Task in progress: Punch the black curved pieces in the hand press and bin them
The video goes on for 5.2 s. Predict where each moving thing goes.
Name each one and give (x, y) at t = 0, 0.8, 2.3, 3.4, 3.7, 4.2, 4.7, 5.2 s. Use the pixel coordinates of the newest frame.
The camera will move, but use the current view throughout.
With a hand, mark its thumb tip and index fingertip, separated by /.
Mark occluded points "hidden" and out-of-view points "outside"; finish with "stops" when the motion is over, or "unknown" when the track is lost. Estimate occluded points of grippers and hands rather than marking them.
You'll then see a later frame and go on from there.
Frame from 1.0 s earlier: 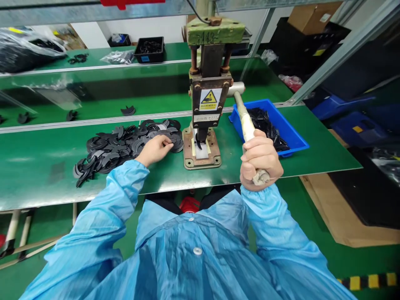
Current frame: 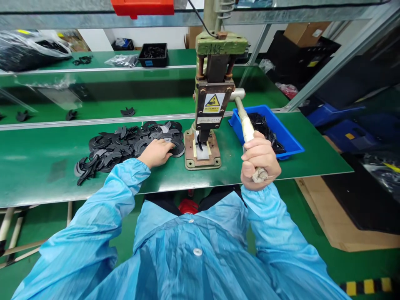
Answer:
tape-wrapped press lever: (248, 128) (248, 129) (246, 130) (244, 128) (279, 112) (299, 68) stops
black curved piece: (199, 142) (199, 142) (199, 142) (199, 142) (196, 143) (184, 173) (188, 175) (188, 177)
black curved piece: hidden (167, 141) (189, 141) (193, 143) (192, 145) (183, 167) (187, 170) (192, 172)
left hand: (171, 155)/(174, 148) (168, 142)/(172, 138) (195, 142)/(188, 143) (197, 143)/(192, 143) (198, 142)/(189, 144) (189, 167)/(179, 167) (194, 168)/(183, 169) (194, 171)/(183, 178)
right hand: (243, 162)/(246, 165) (243, 163)/(246, 165) (243, 162)/(247, 164) (246, 162)/(247, 165) (276, 131)/(300, 99) (190, 173)/(193, 166) (195, 173)/(195, 170) (197, 177)/(196, 176)

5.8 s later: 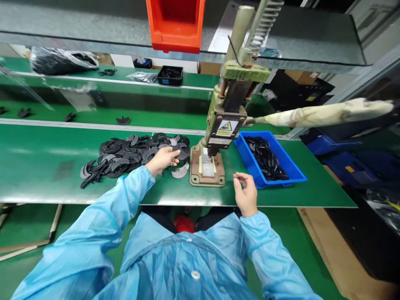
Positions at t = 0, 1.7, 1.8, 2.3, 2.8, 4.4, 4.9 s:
tape-wrapped press lever: (316, 115) (316, 115) (316, 115) (316, 115) (316, 115) (302, 133) (257, 157)
black curved piece: (182, 154) (167, 125) stops
thin black strip: hidden hidden (267, 162) (215, 207) (215, 212) (216, 163) (213, 164)
left hand: (184, 151)/(177, 154) (183, 183)/(183, 178) (183, 182)/(182, 178) (199, 207)/(202, 195) (203, 211)/(203, 208) (203, 162)/(204, 163) (195, 160)/(198, 158)

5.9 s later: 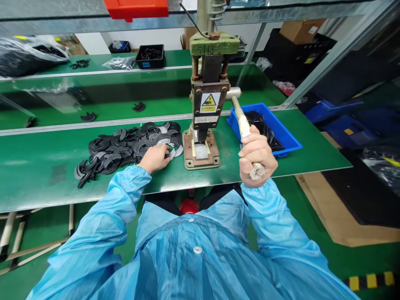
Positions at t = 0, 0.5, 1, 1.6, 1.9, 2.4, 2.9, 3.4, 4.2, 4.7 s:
black curved piece: hidden (171, 153) (181, 150) (195, 144) (195, 145) (195, 145) (196, 147) (198, 143) stops
black curved piece: hidden hidden hidden hidden hidden hidden hidden hidden (179, 152) (187, 142)
left hand: (170, 158)/(170, 150) (171, 160)/(170, 155) (180, 153)/(180, 148) (199, 141)/(193, 142) (200, 144)/(197, 140) (202, 143)/(196, 142) (200, 144)/(197, 142) (191, 144)/(190, 142) (176, 153)/(176, 152) (192, 142)/(186, 145)

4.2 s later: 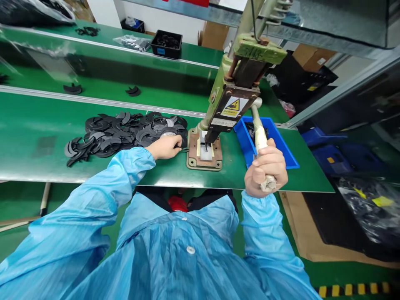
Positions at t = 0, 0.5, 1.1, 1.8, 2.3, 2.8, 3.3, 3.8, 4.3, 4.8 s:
tape-wrapped press lever: (261, 137) (260, 137) (262, 138) (264, 137) (347, 93) stops
black curved piece: (207, 143) (207, 143) (207, 143) (207, 143) (201, 151) (206, 175) (199, 176) (203, 177) (174, 113) (179, 102)
black curved piece: (183, 148) (194, 140) (198, 142) (198, 144) (191, 150) (198, 170) (198, 171) (199, 170) hidden hidden
left hand: (180, 150)/(179, 148) (199, 142)/(193, 143) (202, 144)/(193, 144) (204, 144)/(197, 146) (199, 148)/(188, 154) (209, 170)/(197, 173) (200, 165)/(190, 164) (203, 168)/(194, 167) (179, 115)/(174, 118) (178, 125)/(175, 129)
right hand: (256, 169)/(256, 173) (256, 169)/(256, 173) (257, 170)/(257, 173) (264, 168)/(264, 168) (230, 152)/(236, 144) (201, 171)/(203, 169) (202, 175)/(202, 171) (205, 176)/(203, 173) (227, 170)/(227, 166) (226, 171)/(224, 168)

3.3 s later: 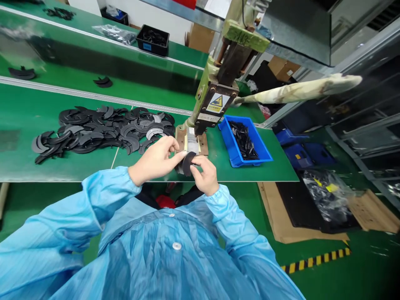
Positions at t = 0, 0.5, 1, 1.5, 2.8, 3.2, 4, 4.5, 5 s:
tape-wrapped press lever: (297, 92) (297, 92) (297, 92) (297, 92) (297, 92) (297, 92) (292, 98) (242, 131) (243, 130)
black curved piece: (188, 163) (192, 163) (164, 105) (171, 93) stops
thin black strip: hidden hidden hidden hidden (233, 148) (207, 170) (199, 139) (200, 137) (201, 136)
left hand: (188, 156)/(179, 156) (192, 159)/(183, 159) (167, 110)/(161, 113) (167, 120)/(163, 124) (174, 158)/(171, 160) (190, 177)/(191, 170) (185, 140)/(189, 139) (184, 140)/(189, 138) (156, 138)/(157, 134)
right hand: (191, 167)/(190, 163) (193, 167)/(191, 164) (213, 163)/(213, 159) (212, 164)/(210, 161) (229, 152)/(225, 145) (198, 175)/(201, 158) (318, 93)/(307, 83) (234, 159)/(238, 164) (229, 158)/(234, 159)

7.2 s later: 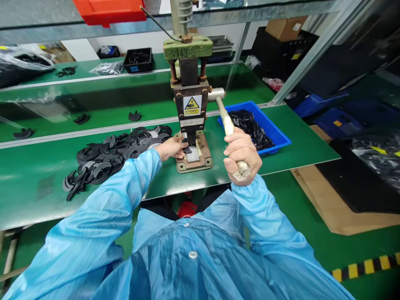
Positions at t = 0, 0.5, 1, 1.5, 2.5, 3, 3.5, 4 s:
black curved piece: hidden hidden (171, 148) (170, 150) (172, 157) (174, 151) (176, 144) (180, 143)
left hand: (190, 144)/(185, 144) (188, 137)/(184, 141) (165, 149)/(169, 142) (167, 152)/(170, 145) (169, 159)/(170, 156) unknown

